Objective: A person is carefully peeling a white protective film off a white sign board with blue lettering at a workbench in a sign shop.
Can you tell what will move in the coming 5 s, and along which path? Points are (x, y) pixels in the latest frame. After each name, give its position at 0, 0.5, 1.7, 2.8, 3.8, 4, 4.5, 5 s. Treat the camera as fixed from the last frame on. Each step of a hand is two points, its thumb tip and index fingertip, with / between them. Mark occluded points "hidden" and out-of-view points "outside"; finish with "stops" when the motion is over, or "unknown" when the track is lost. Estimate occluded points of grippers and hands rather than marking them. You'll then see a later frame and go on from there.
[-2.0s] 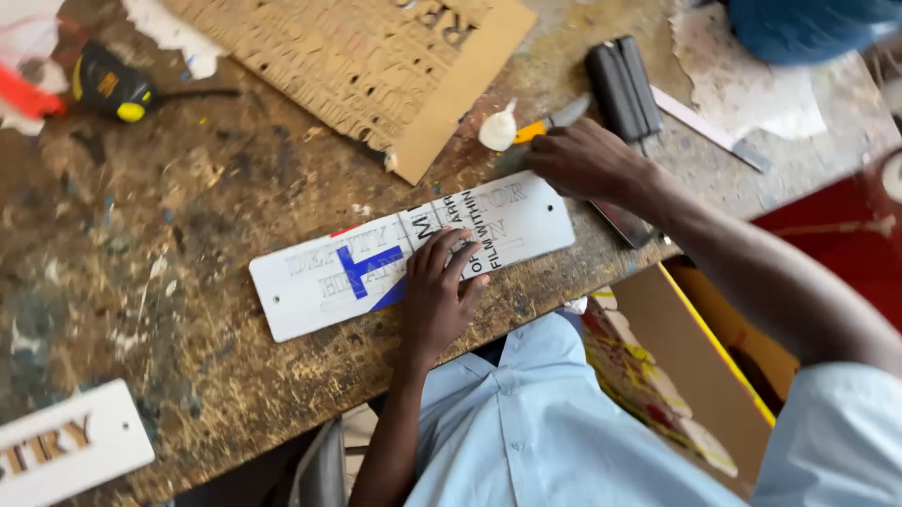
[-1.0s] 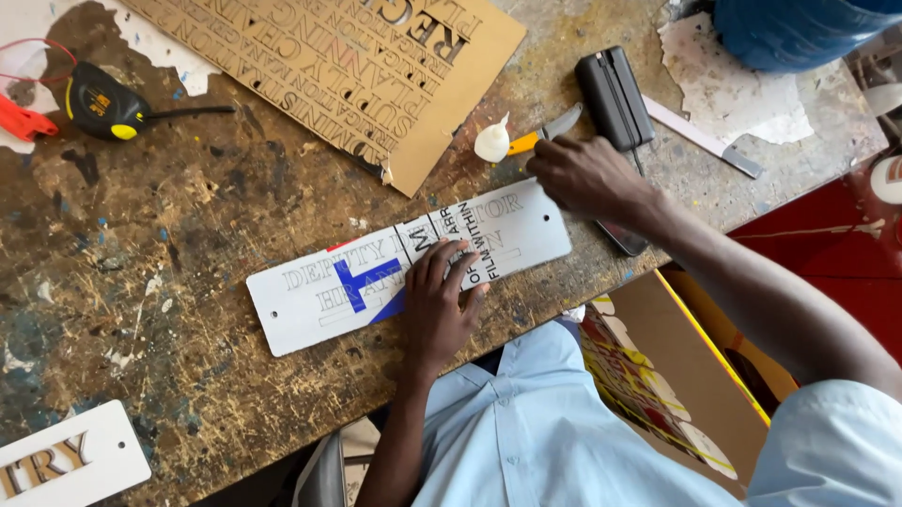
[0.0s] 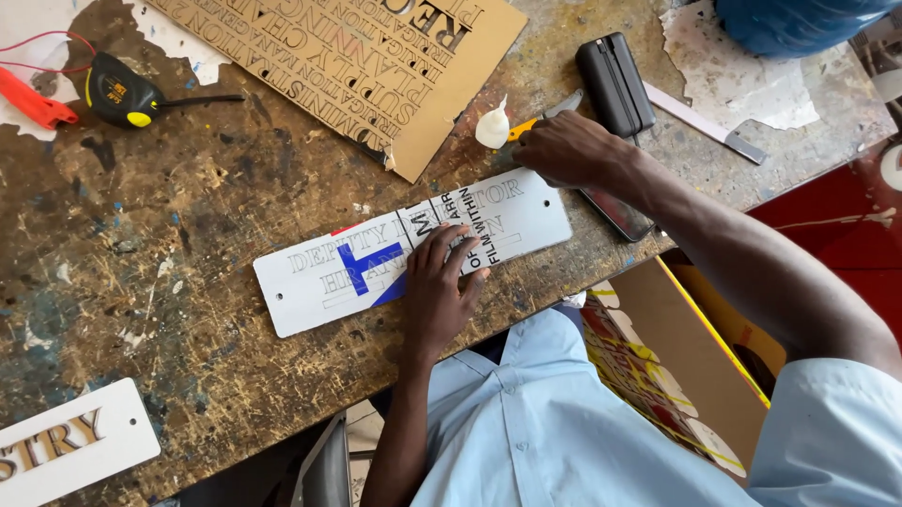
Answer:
left hand: (486, 265)/(477, 242) (484, 265)/(476, 241) (487, 264)/(478, 241) (526, 166)/(527, 169) (535, 201)/(528, 180) (539, 210)/(530, 183) stops
right hand: (549, 157)/(549, 165) (538, 162)/(542, 162) (540, 164)/(542, 162) (548, 213)/(544, 212) (561, 177)/(559, 170) (547, 162)/(547, 157) (549, 149)/(551, 155) (541, 185)/(544, 170)

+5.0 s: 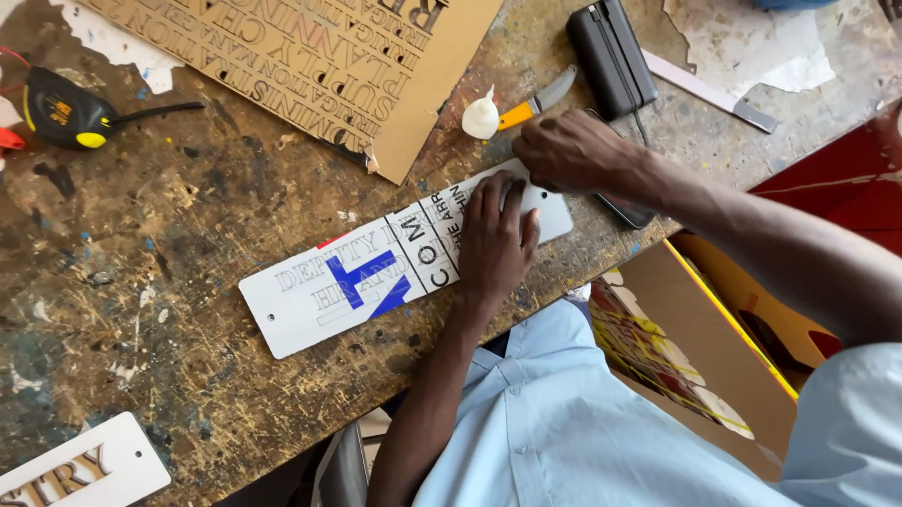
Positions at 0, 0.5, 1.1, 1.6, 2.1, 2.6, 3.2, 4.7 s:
right hand: (537, 174)/(539, 158) (542, 151)/(538, 147) (541, 149)/(539, 149) (544, 150)/(538, 150) (545, 146)/(542, 144) (547, 148)/(541, 149) (548, 150)/(540, 149) (546, 168)/(547, 163)

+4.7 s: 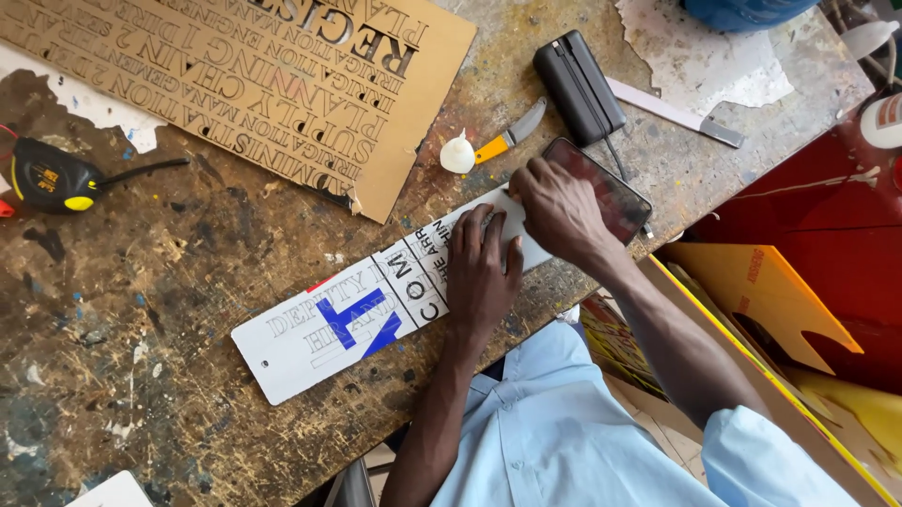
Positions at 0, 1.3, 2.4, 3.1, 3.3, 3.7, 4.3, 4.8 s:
white sign plate with cut-out letters: (392, 292) (392, 292) (392, 292) (394, 289) (397, 290) (415, 279) (412, 277) (407, 281)
printed protective film: (392, 292) (446, 274) (405, 302) (332, 328) (311, 330) (274, 366) (290, 390) (264, 413)
left hand: (514, 238)/(502, 213) (437, 239)/(442, 227) (394, 284)/(429, 253) (347, 293)/(387, 304) (300, 310)/(348, 305) (198, 386)/(224, 376) (281, 442)/(304, 444) (326, 332)/(281, 325)
right hand: (528, 199)/(528, 195) (476, 296)/(467, 256) (443, 338)/(435, 342) (398, 326)/(375, 272) (397, 324)/(372, 261) (405, 324)/(388, 273) (346, 335)/(328, 318) (343, 323)/(325, 308)

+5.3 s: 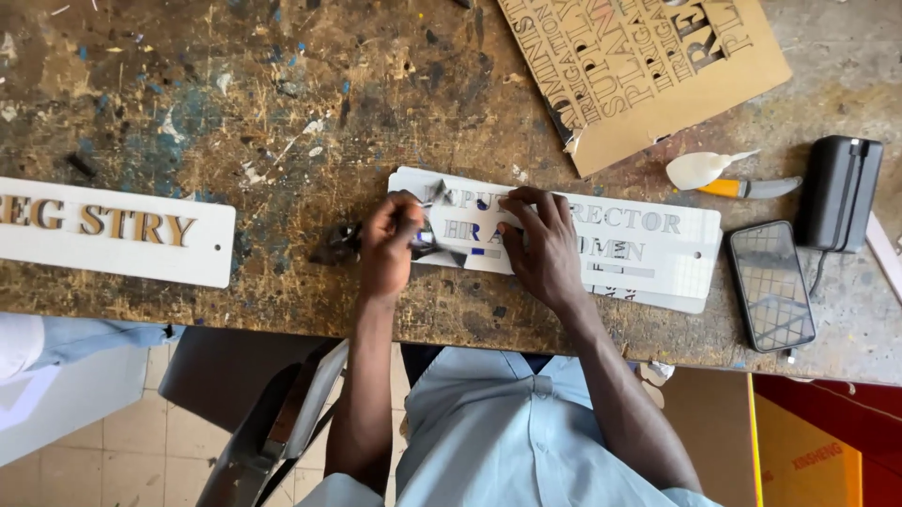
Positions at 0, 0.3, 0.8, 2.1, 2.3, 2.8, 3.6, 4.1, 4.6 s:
white sign plate with cut-out letters: (554, 234) (553, 234) (553, 233) (546, 231) (551, 237) (544, 240) (544, 239) (544, 239) (529, 241)
printed protective film: (416, 237) (404, 232) (394, 221) (343, 235) (338, 236) (531, 318) (472, 245) (456, 258) (460, 274)
left hand: (423, 211)/(421, 215) (389, 221)/(393, 218) (365, 202)/(369, 207) (393, 201)/(399, 196) (391, 217)/(397, 216) (513, 290)/(515, 294) (431, 266)/(457, 229) (459, 259)/(433, 226) (428, 269)/(386, 175)
right hand: (503, 224)/(502, 205) (498, 224)/(500, 207) (497, 222)/(498, 206) (421, 223)/(410, 190) (423, 223)/(415, 191) (445, 219)/(432, 194) (498, 243)/(484, 242) (498, 258)/(472, 200) (444, 288)/(444, 283)

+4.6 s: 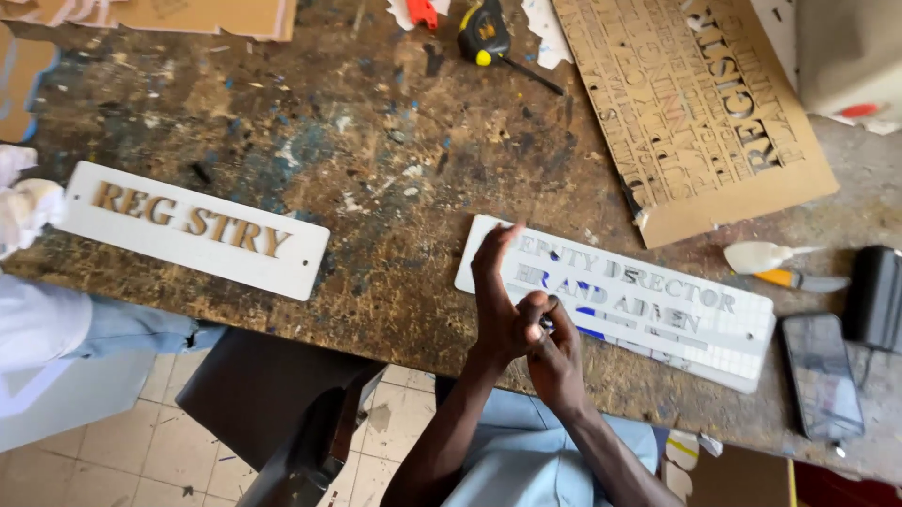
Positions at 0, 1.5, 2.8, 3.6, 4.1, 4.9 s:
printed protective film: (547, 318) (622, 282) hidden hidden (536, 300) (705, 322)
left hand: (544, 307)/(505, 221) (513, 255)/(518, 246) (503, 247)/(514, 238) (503, 249)/(515, 239) (503, 247)/(514, 239) (515, 252)/(526, 244)
right hand: (532, 329)/(529, 326) (594, 265)/(590, 258) (539, 286)/(516, 290) (534, 283)/(523, 291) (522, 288)/(516, 290) (702, 298)/(692, 298)

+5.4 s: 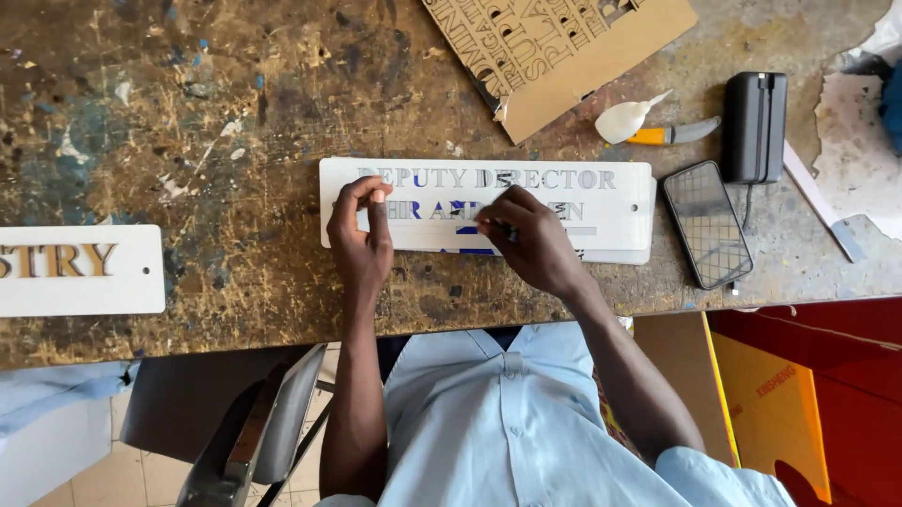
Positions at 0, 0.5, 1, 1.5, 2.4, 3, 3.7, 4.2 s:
white sign plate with cut-out letters: (486, 206) (480, 206) (470, 208) (466, 208) (468, 207) (468, 205) (470, 203) (461, 206)
printed protective film: (507, 231) (507, 211) (400, 216) (410, 221) (417, 226) (409, 222) (410, 226) (410, 231)
left hand: (377, 195)/(383, 179) (370, 196)/(375, 181) (346, 197)/(352, 181) (348, 197)/(353, 179) stops
right hand: (481, 227)/(479, 221) (473, 210)/(471, 203) (386, 199)/(384, 205) (395, 199)/(385, 204) (399, 207)/(389, 210) stops

